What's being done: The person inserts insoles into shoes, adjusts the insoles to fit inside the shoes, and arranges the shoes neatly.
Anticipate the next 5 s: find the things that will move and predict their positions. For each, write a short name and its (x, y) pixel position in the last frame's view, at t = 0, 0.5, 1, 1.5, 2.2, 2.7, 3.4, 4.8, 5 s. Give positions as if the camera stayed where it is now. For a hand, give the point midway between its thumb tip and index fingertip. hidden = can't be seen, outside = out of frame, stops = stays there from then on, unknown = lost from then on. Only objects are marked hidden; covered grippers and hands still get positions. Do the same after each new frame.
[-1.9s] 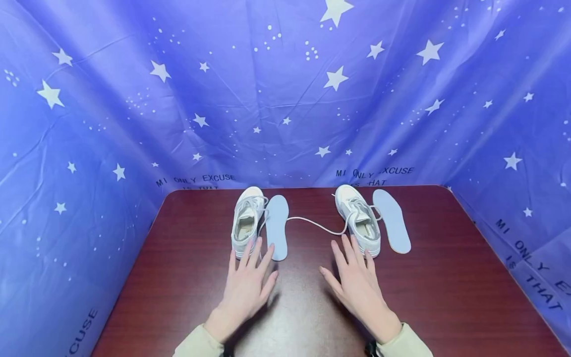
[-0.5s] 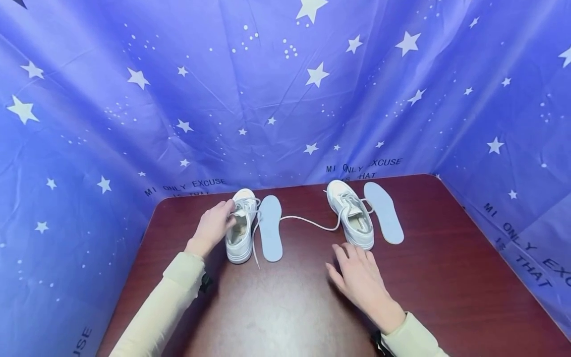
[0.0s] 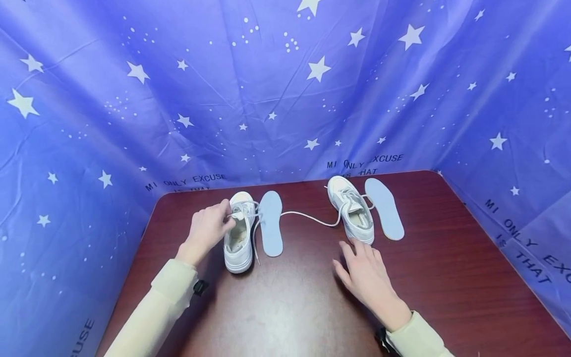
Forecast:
white sneaker: (240, 231) (258, 253) (292, 274) (308, 286) (307, 284) (307, 283) (305, 283) (310, 285) (313, 286)
left hand: (236, 219) (249, 236) (286, 259) (304, 270) (301, 282) (300, 306) (303, 311) stops
right hand: (346, 253) (347, 253) (357, 257) (360, 261) (358, 265) (348, 266) (314, 276) (314, 273) (316, 263)

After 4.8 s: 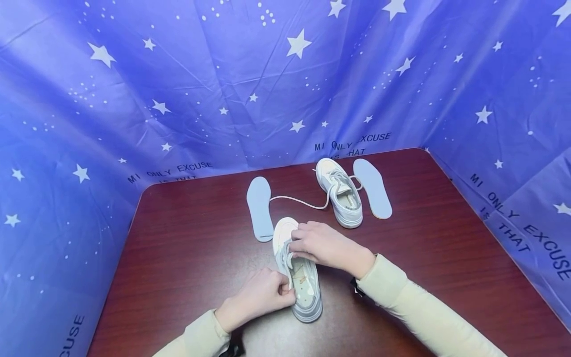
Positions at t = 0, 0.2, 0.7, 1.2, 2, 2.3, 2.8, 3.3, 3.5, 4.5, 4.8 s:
left hand: (291, 297) (291, 297) (292, 295) (292, 295) (292, 294) (291, 291) (295, 290) (295, 289) (288, 286) (258, 212) (261, 192)
right hand: (302, 258) (304, 248) (303, 234) (307, 245) (304, 238) (307, 234) (310, 241) (318, 249) (321, 248) (326, 257) (327, 258)

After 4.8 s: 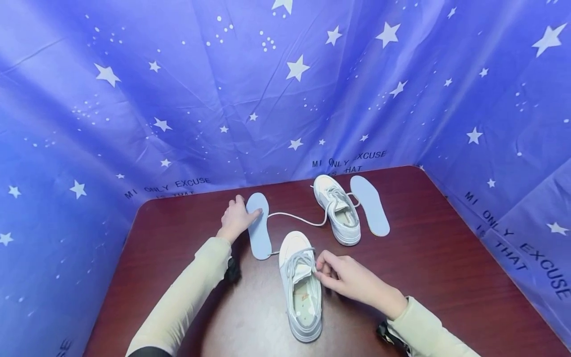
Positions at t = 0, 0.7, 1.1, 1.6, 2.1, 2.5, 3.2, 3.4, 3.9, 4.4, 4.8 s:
light blue insole: (259, 226) (256, 227) (251, 235) (255, 254) (259, 274) (257, 279) (259, 276) (259, 276) (256, 280) (258, 283) (257, 277)
left hand: (259, 207) (263, 206) (260, 210) (263, 219) (268, 239) (263, 239) (253, 255) (253, 256) (253, 247) (254, 256) (254, 251)

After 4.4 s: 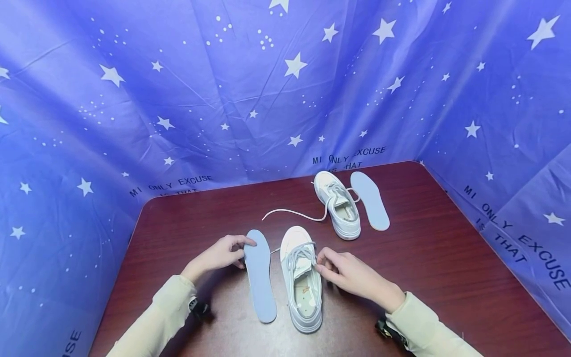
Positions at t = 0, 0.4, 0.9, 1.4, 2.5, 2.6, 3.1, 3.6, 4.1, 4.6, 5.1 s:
light blue insole: (260, 276) (258, 270) (255, 260) (264, 267) (283, 275) (285, 274) (291, 281) (291, 286) (292, 289) (291, 278) (292, 271)
left hand: (256, 251) (255, 246) (249, 233) (251, 231) (262, 240) (264, 243) (272, 259) (282, 269) (284, 276) (278, 272) (278, 269)
right hand: (324, 269) (324, 269) (327, 266) (331, 265) (330, 264) (331, 264) (332, 263) (333, 263) (333, 262) (334, 259) (330, 260)

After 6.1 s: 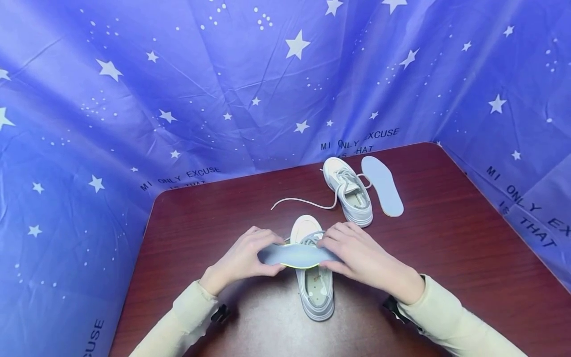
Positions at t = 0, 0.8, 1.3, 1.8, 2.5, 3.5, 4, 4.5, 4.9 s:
white sneaker: (312, 270) (312, 270) (312, 270) (312, 270) (315, 269) (316, 268) (315, 268) (308, 258) (307, 255)
light blue insole: (299, 256) (298, 259) (303, 259) (325, 252) (343, 233) stops
left hand: (291, 258) (304, 262) (309, 260) (295, 244) (320, 270) (314, 247) (315, 256) (301, 239) (299, 236)
right hand: (326, 257) (317, 263) (324, 262) (343, 256) (358, 240) stops

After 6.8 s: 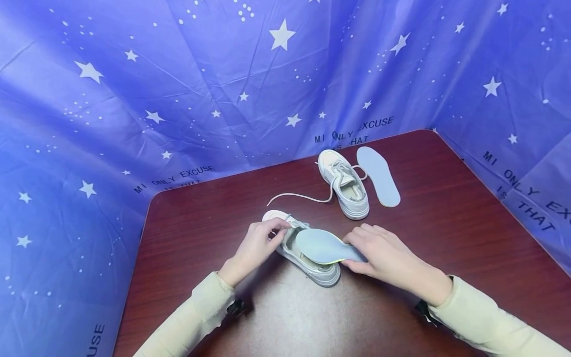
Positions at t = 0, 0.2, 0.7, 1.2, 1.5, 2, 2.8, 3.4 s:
light blue insole: (340, 251) (339, 252) (338, 259) (327, 261) (320, 260) (323, 262) (312, 257) (302, 250)
right hand: (353, 254) (350, 257) (348, 265) (334, 259) (328, 260) (332, 267) (326, 268) (323, 256)

